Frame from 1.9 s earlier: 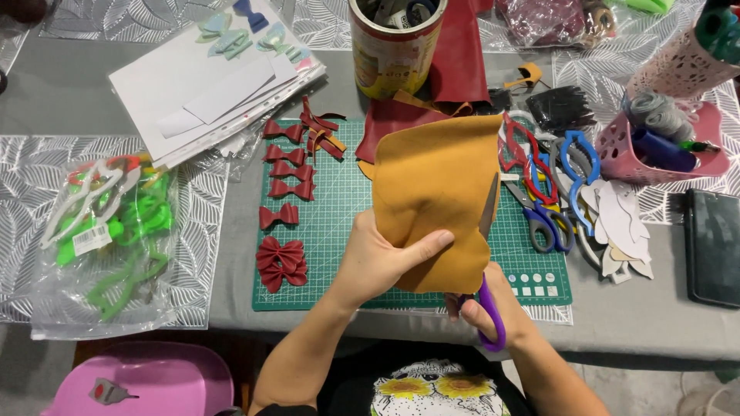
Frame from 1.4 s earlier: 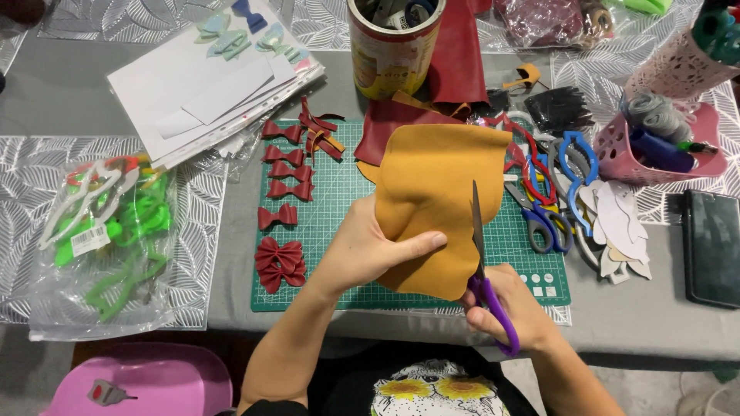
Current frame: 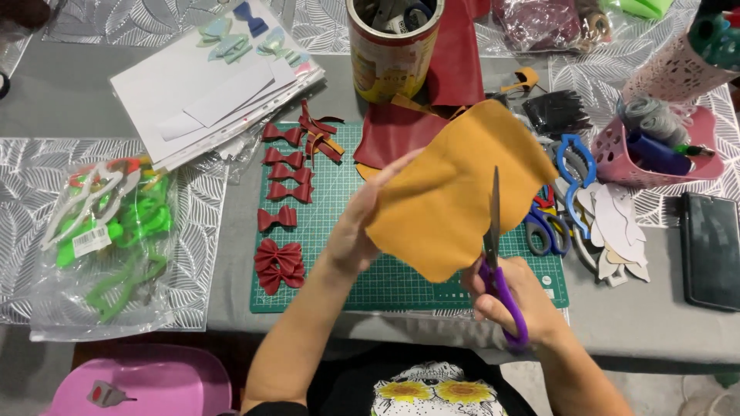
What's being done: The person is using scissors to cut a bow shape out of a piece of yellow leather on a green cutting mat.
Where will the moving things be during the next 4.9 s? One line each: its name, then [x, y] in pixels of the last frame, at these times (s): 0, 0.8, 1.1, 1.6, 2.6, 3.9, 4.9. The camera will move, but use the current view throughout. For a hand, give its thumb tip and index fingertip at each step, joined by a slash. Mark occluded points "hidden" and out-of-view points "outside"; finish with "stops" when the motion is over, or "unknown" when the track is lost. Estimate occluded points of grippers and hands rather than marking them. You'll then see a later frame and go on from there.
purple-handled scissors: [491, 261] [481, 251] [480, 251] [486, 265] [488, 282] [480, 273] [477, 270]
yellow leather piece: [457, 191] [467, 175] [461, 177] [462, 191] [467, 212] [459, 212] [456, 214]
left hand: [376, 182]/[424, 156] [474, 215]/[465, 240] [478, 225]/[463, 220] [454, 226]/[447, 214] [450, 240]/[434, 256] [451, 232]/[408, 246] [453, 235]/[428, 254]
right hand: [476, 299]/[481, 300] [452, 295]/[447, 278] [459, 298]/[450, 278] [472, 305]/[477, 299] [475, 328]/[498, 319] [465, 317]/[488, 309] [459, 310]/[480, 303]

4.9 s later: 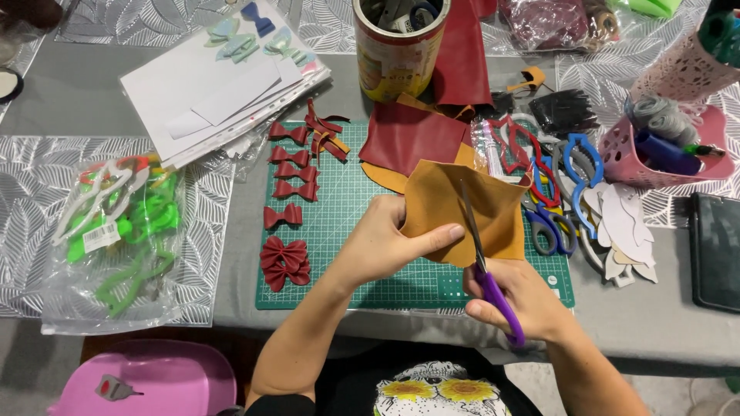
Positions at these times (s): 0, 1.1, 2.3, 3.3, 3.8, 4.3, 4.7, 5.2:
purple-handled scissors: [482, 267] [484, 267] [479, 266] [479, 263] [478, 257] [477, 257] [477, 249] [480, 249]
yellow leather piece: [462, 210] [465, 215] [467, 219] [463, 223] [461, 226] [459, 226] [464, 221] [457, 223]
left hand: [459, 231]/[433, 250] [463, 197]/[456, 188] [462, 203]/[468, 206] [459, 201]/[452, 216] [463, 201]/[454, 218] [472, 201]/[459, 215] stops
right hand: [464, 307]/[485, 301] [455, 294]/[469, 301] [441, 289]/[446, 286] [444, 287]/[451, 307] [445, 283]/[453, 287] [445, 280]/[456, 292] [450, 284]/[455, 277] [453, 284]/[461, 289]

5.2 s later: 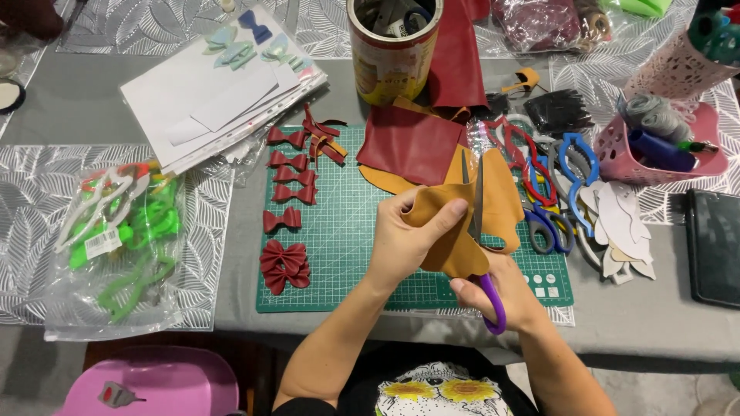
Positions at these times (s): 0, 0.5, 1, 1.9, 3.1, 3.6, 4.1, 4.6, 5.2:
purple-handled scissors: [478, 250] [482, 255] [486, 257] [477, 244] [484, 254] [487, 258] [499, 246] [474, 240] [478, 241]
yellow leather piece: [453, 224] [451, 227] [447, 226] [447, 216] [444, 218] [441, 218] [443, 210] [428, 202] [424, 201]
left hand: [468, 205]/[457, 213] [469, 204]/[462, 208] [473, 205]/[467, 205] [473, 202]/[464, 207] [475, 218]/[458, 227] [475, 225]/[457, 231] [403, 165]/[446, 166] [478, 208]/[473, 239] [486, 199]/[481, 227]
right hand: [452, 285]/[459, 290] [456, 287]/[471, 299] [467, 284]/[480, 292] [463, 286]/[447, 281] [463, 298]/[466, 294] [467, 301]/[481, 302] [472, 290]/[476, 294] [443, 280]/[451, 288] [439, 279]/[445, 273]

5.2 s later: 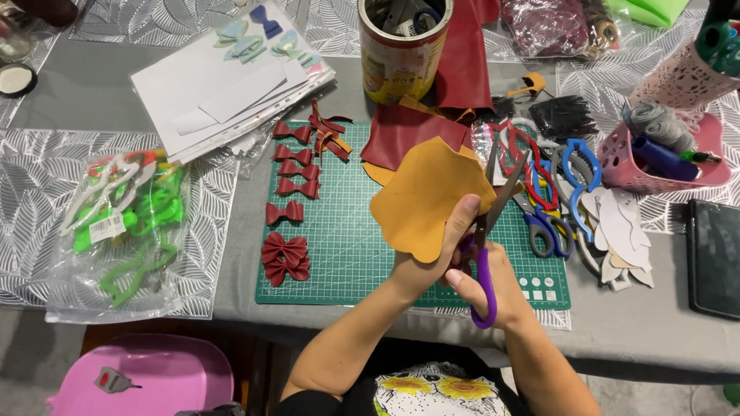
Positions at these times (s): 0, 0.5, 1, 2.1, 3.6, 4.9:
purple-handled scissors: [480, 240] [484, 253] [487, 262] [489, 258] [471, 253] [478, 255]
yellow leather piece: [428, 199] [423, 200] [418, 200] [424, 203] [418, 220] [421, 216]
left hand: [489, 199]/[483, 227] [484, 205]/[473, 207] [474, 208]/[465, 197] [473, 221]/[471, 212] [466, 225]/[470, 257] [479, 212]/[474, 227]
right hand: [439, 276]/[445, 271] [453, 287]/[466, 286] [463, 294]/[479, 304] [467, 291]/[483, 296] [431, 296]/[439, 295] [449, 293]/[460, 295]

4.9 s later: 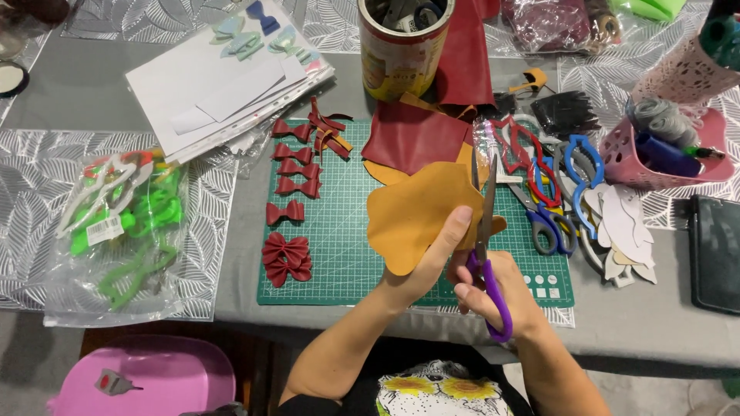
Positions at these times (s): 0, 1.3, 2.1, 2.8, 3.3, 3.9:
left hand: [482, 211]/[477, 226] [475, 216]/[471, 208] [475, 222]/[472, 213] [469, 212]/[461, 201] [477, 214]/[464, 262] [475, 221]/[473, 257]
right hand: [452, 293]/[463, 295] [460, 290]/[474, 298] [465, 294]/[476, 290] [466, 292]/[480, 294] [437, 289]/[441, 281] [449, 286]/[461, 292]

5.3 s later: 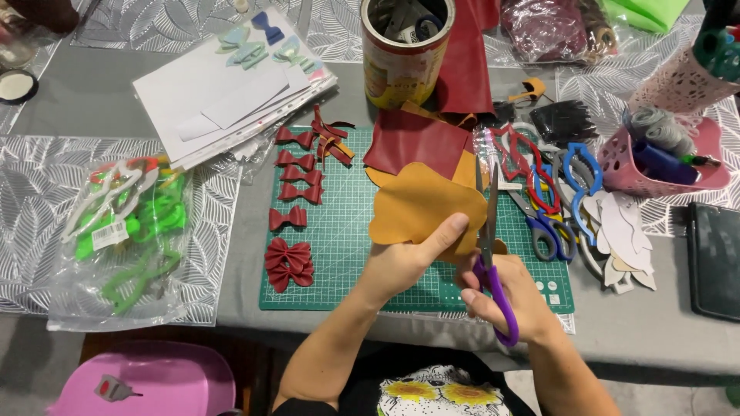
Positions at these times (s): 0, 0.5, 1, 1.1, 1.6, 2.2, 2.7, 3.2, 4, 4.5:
yellow leather piece: [428, 208] [433, 207] [438, 193] [439, 192] [444, 192] [446, 192] [449, 195] [455, 203] [454, 212] [458, 224]
left hand: [460, 222]/[455, 205] [465, 226]/[459, 208] [462, 215]/[458, 217] [472, 223]/[470, 220] [472, 226]/[469, 213] [466, 234]/[471, 212] [462, 226]/[448, 232] [467, 239]/[426, 240] [462, 232]/[410, 238] [464, 243]/[427, 249]
right hand: [460, 290]/[477, 297] [468, 296]/[484, 295] [471, 295]/[485, 296] [471, 296]/[485, 294] [468, 299]/[478, 290] [472, 305]/[490, 303] [475, 305]/[499, 307] [475, 307]/[496, 300] [474, 307]/[495, 306] [468, 304]/[491, 302]

